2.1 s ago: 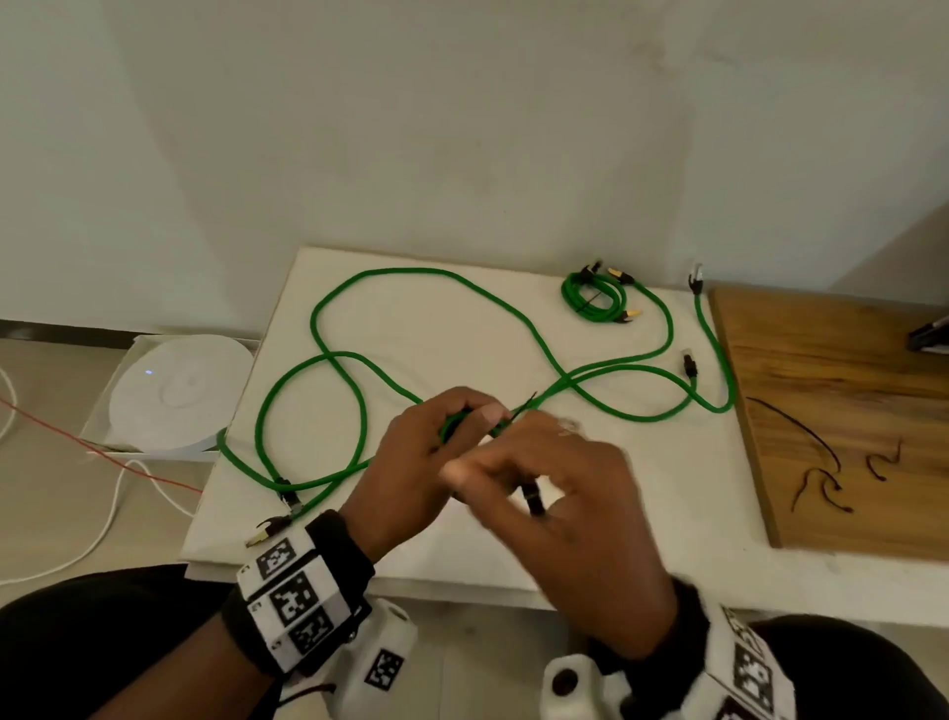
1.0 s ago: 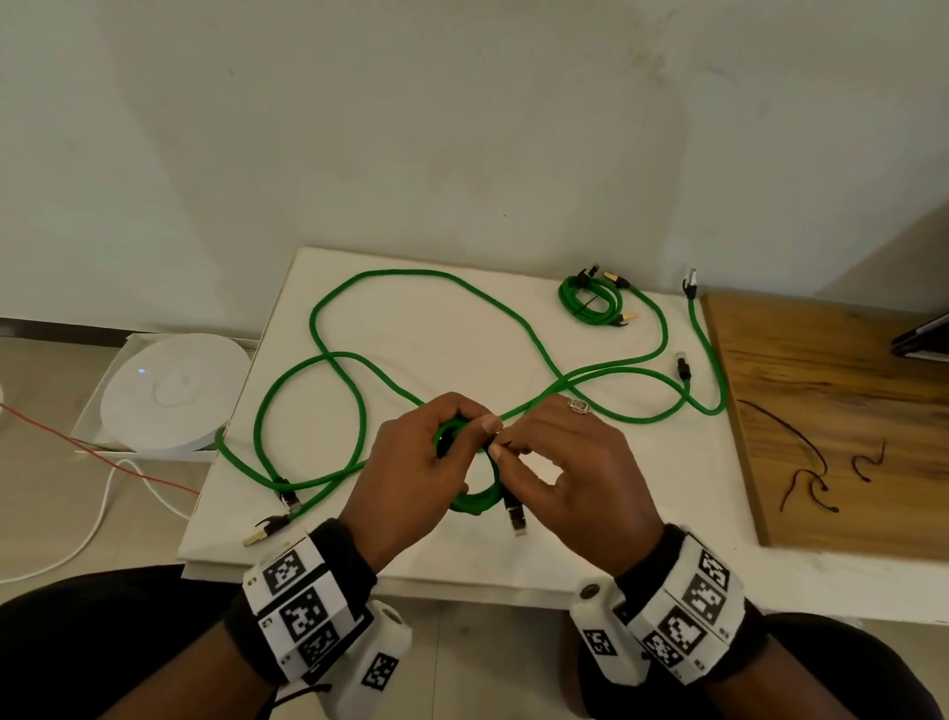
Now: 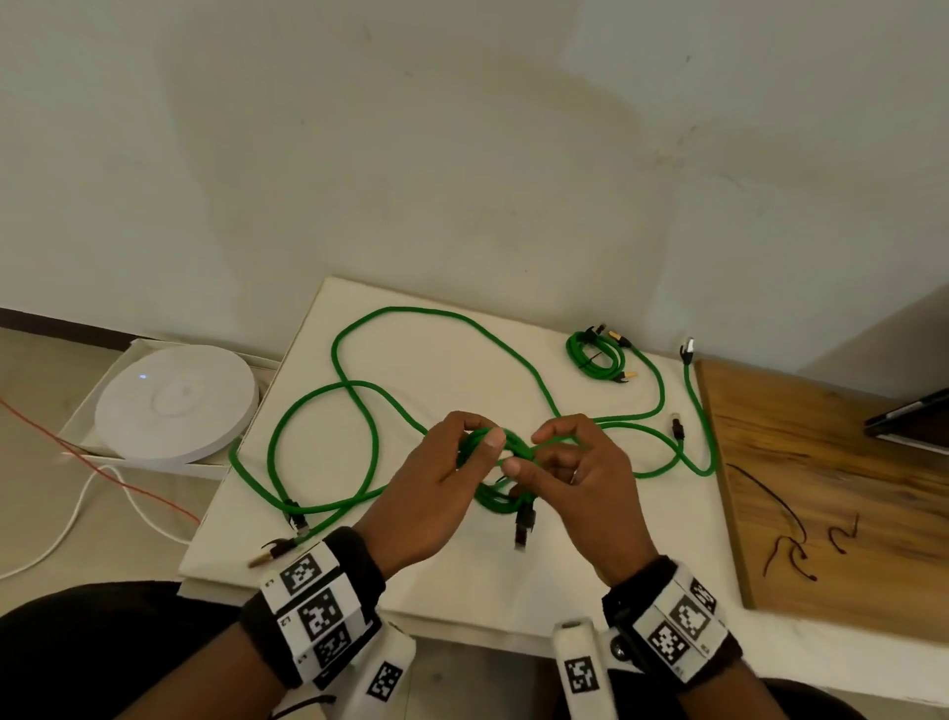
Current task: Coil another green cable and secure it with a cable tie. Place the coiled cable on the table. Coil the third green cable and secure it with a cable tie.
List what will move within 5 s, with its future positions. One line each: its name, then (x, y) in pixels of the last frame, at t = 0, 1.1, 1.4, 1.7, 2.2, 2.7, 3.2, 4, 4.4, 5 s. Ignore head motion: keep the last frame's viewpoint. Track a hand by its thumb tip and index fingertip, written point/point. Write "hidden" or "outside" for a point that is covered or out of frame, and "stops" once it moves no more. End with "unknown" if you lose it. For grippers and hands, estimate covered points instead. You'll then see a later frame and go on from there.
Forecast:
small coiled green cable: (500, 469) (542, 334) (547, 344) stops
green ethernet cable: (586, 420) (486, 505) (492, 500) (493, 527) (523, 495) (595, 443) (527, 342) (562, 415) (511, 402) (575, 404)
left hand: (492, 431)/(499, 429) (445, 513)/(457, 495) (453, 513)/(465, 486) (431, 516)/(456, 490) (437, 500)/(448, 500) (516, 493)/(509, 508) (375, 343)/(405, 361) (494, 414)/(489, 449) (432, 357)/(444, 386) (484, 391)/(479, 408)
right hand: (511, 464)/(538, 442) (542, 359)/(548, 336) (524, 386)/(540, 383) (541, 479)/(531, 460) (623, 480)/(617, 467) (695, 411)/(692, 402) (658, 427)/(651, 429) (630, 423)/(654, 484) (536, 460)/(587, 515) (653, 429)/(687, 480)

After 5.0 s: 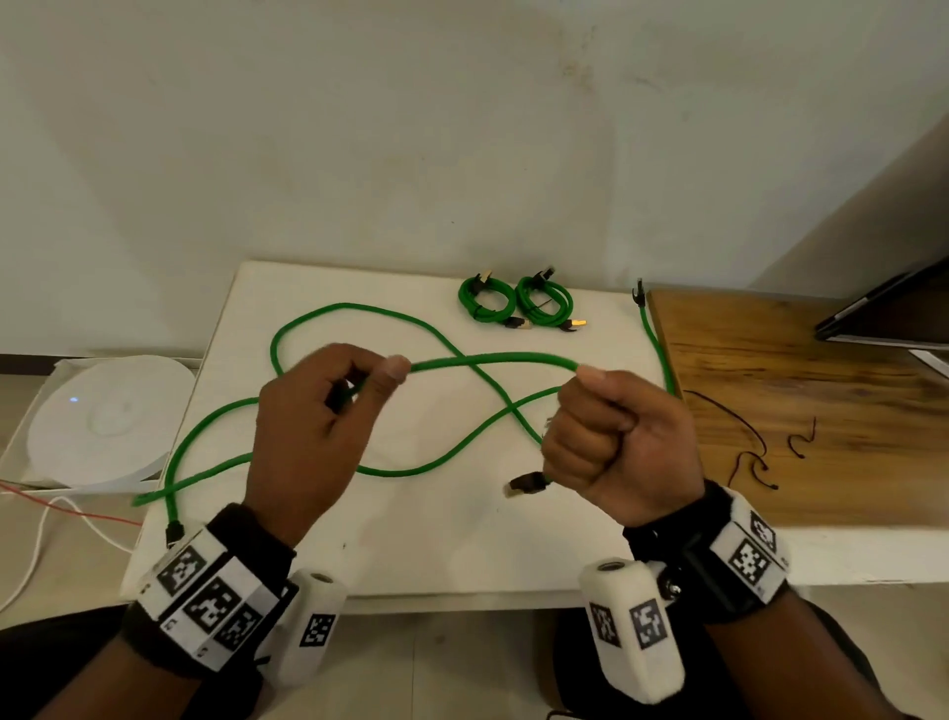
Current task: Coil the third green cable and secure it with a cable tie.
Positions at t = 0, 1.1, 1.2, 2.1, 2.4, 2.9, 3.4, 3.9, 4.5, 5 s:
green ethernet cable: (482, 358) (521, 468) (521, 468) (432, 430) (453, 458) (485, 432) (535, 443) (520, 447) (470, 457) (463, 472)
left hand: (394, 360)/(397, 378) (479, 491)/(481, 492) (479, 498)/(482, 495) (399, 383)/(412, 385) (423, 402)/(432, 412) (465, 448)/(476, 470) (482, 485)/(506, 457) (475, 459)/(480, 441) (430, 417)/(430, 419) (427, 423)/(427, 419)
right hand: (571, 371)/(618, 418) (680, 316)/(668, 350) (685, 314)/(662, 352) (474, 394)/(438, 517) (462, 413)/(488, 519) (509, 376)/(559, 445) (603, 357)/(612, 393) (561, 359)/(542, 350) (446, 451)/(445, 472) (474, 391)/(424, 508)

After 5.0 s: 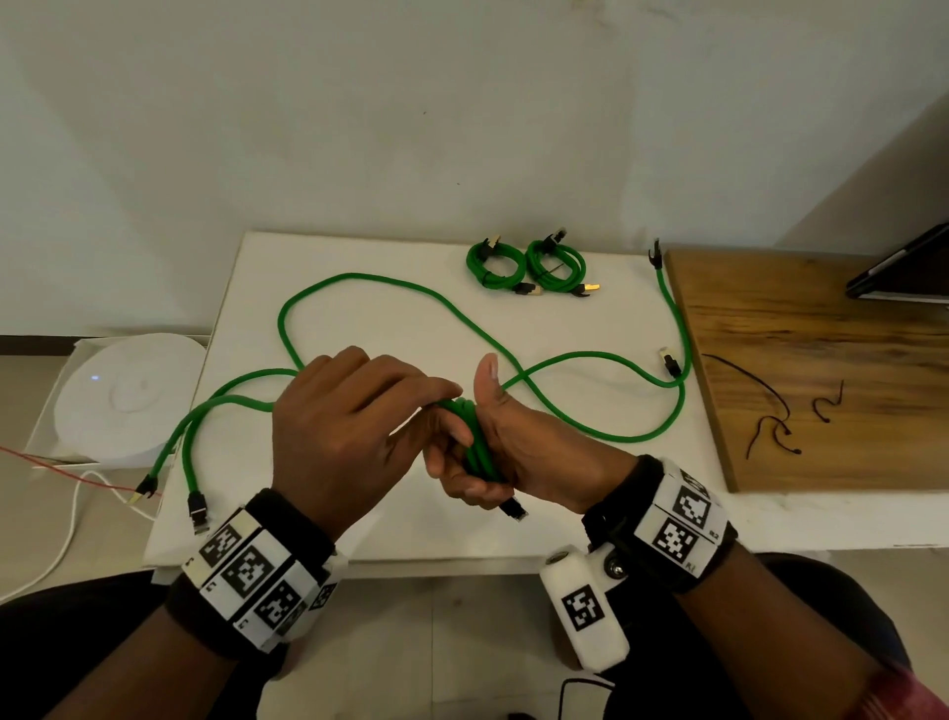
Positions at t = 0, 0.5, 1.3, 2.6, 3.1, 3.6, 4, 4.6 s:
green ethernet cable: (472, 438) (493, 403) (495, 387) (542, 417) (509, 387) (486, 427) (475, 423) (492, 390)
left hand: (434, 389)/(434, 385) (415, 364)/(430, 374) (444, 440)/(451, 450) (509, 492)/(516, 478) (495, 438)/(474, 425) (443, 396)/(460, 391) (419, 365)/(438, 370) (441, 395)/(466, 405)
right hand: (480, 354)/(432, 474) (523, 328)/(514, 435) (511, 345)/(560, 400) (574, 332)/(567, 339) (490, 376)/(462, 364) (458, 372)/(474, 439) (483, 345)/(474, 462) (495, 346)/(522, 423)

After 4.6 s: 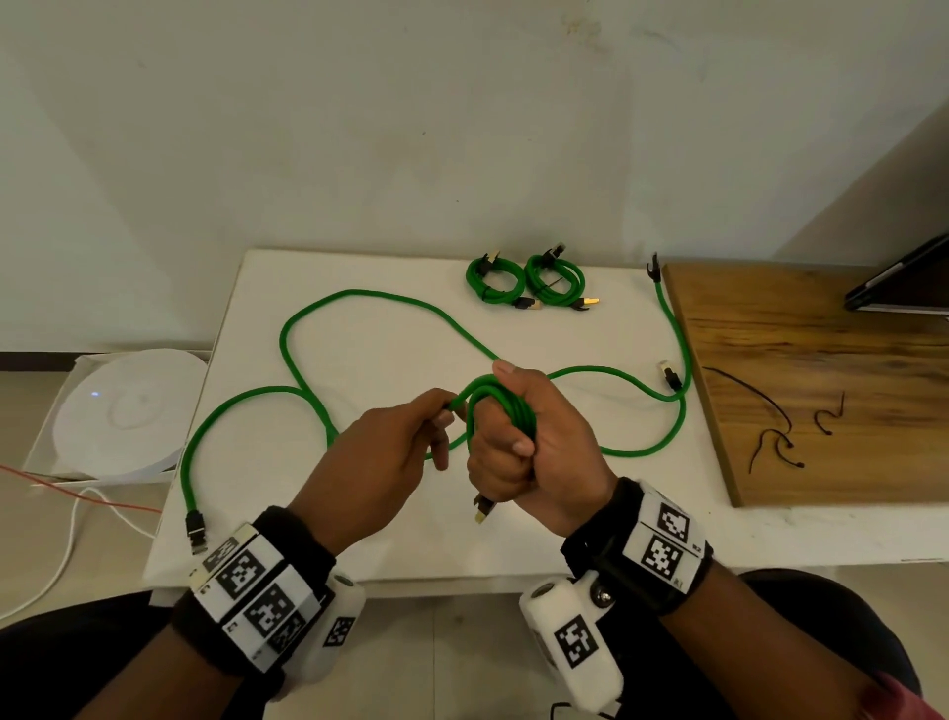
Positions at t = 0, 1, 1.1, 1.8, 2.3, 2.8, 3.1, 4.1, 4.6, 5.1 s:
green ethernet cable: (492, 408) (517, 438) (518, 435) (500, 403) (492, 402) (496, 425) (490, 432) (496, 416) (477, 435) (467, 430)
left hand: (442, 413)/(466, 422) (510, 512)/(499, 529) (518, 514)/(517, 536) (489, 449)/(470, 507) (493, 456)/(472, 500) (470, 423)/(466, 470) (462, 417)/(458, 459) (480, 426)/(453, 458) (458, 415)/(472, 420) (458, 399)/(461, 422)
right hand: (496, 364)/(523, 442) (563, 343)/(556, 382) (564, 337)/(552, 377) (464, 368)/(478, 414) (453, 387)/(478, 443) (491, 442)/(473, 418) (482, 468)/(463, 420) (456, 486)/(468, 456) (438, 507)/(485, 459) (425, 494)/(463, 474)

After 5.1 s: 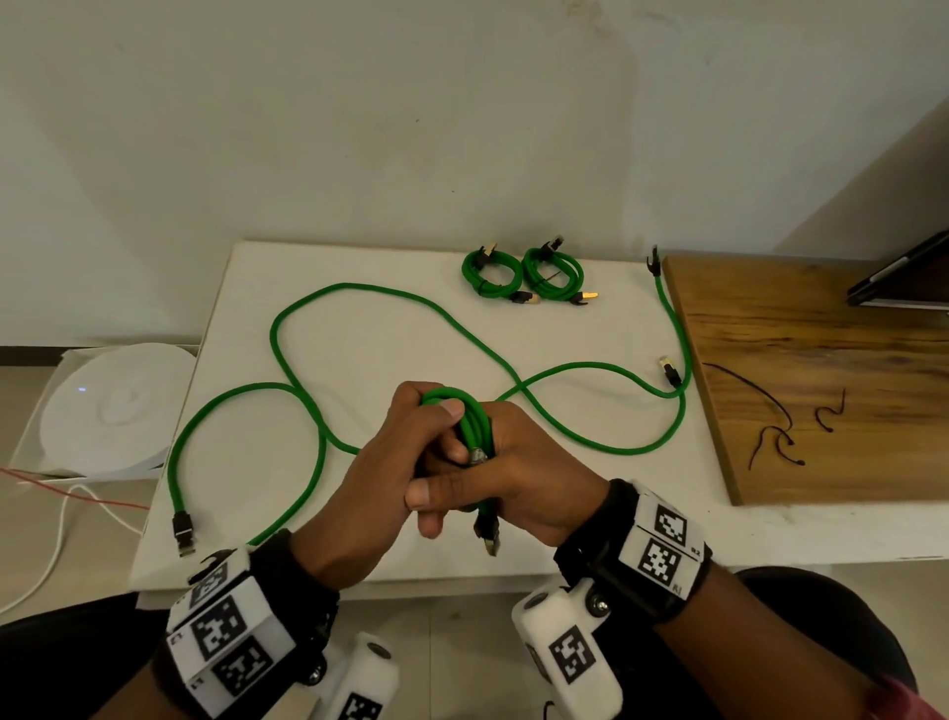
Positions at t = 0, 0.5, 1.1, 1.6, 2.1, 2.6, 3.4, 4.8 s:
green ethernet cable: (463, 429) (423, 413) (414, 406) (424, 408) (446, 421) (450, 457) (441, 419) (492, 451)
left hand: (454, 397)/(457, 421) (404, 368)/(398, 397) (401, 364)/(410, 370) (400, 365)/(407, 389) (456, 391)/(441, 412) (480, 436)/(445, 446) (447, 394)/(439, 386) (481, 428)/(484, 408)
right hand: (420, 495)/(459, 475) (429, 413)/(456, 426) (462, 409)/(472, 400) (419, 443)/(464, 406) (440, 424)/(479, 419) (439, 461)/(459, 376) (472, 411)/(476, 417) (800, 418)/(787, 411)

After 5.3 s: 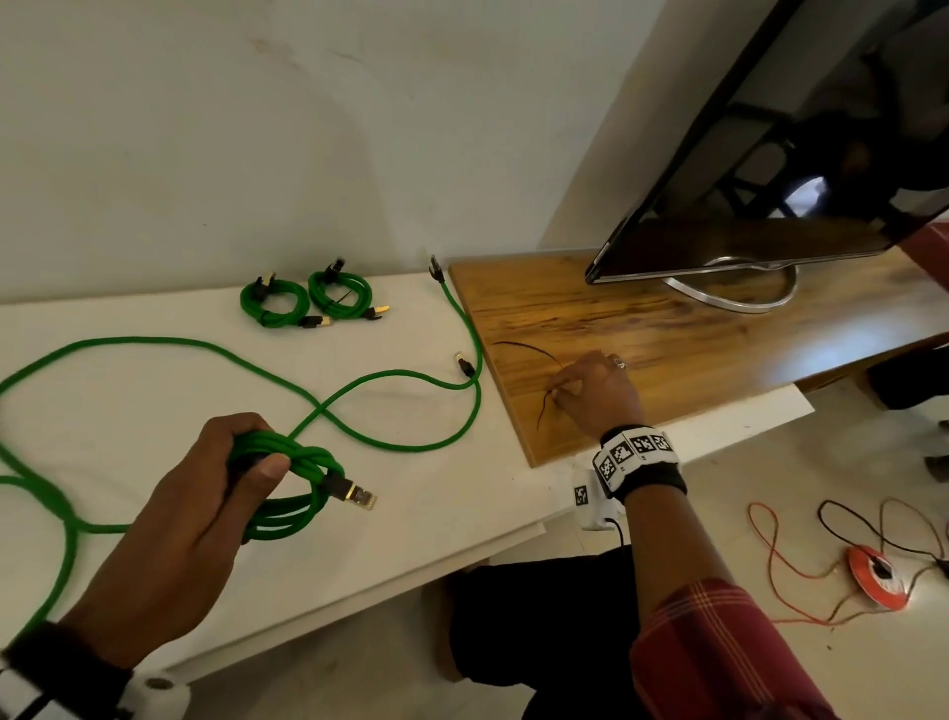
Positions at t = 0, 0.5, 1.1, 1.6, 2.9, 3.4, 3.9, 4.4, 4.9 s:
green ethernet cable: (285, 484) (276, 476) (272, 476) (238, 492) (238, 520) (243, 504) (252, 504) (197, 498) (198, 492)
black twist tie: (546, 401) (538, 385) (502, 345) (297, 425) hidden hidden (277, 525) (222, 436) (229, 421)
left hand: (270, 460)/(282, 442) (267, 461)/(275, 444) (260, 459)/(271, 436) (219, 464)/(246, 437) (229, 473)/(268, 470) (231, 469)/(270, 490) (265, 523)/(276, 501) (204, 467)/(208, 465) (202, 456)/(226, 423)
right hand: (556, 394)/(551, 392) (551, 389)/(548, 387) (514, 344)/(511, 339) (338, 421)/(323, 409) (275, 499)/(255, 520) (277, 477)/(265, 504) (281, 479)/(286, 501) (273, 447)/(253, 445) (266, 429)/(258, 432)

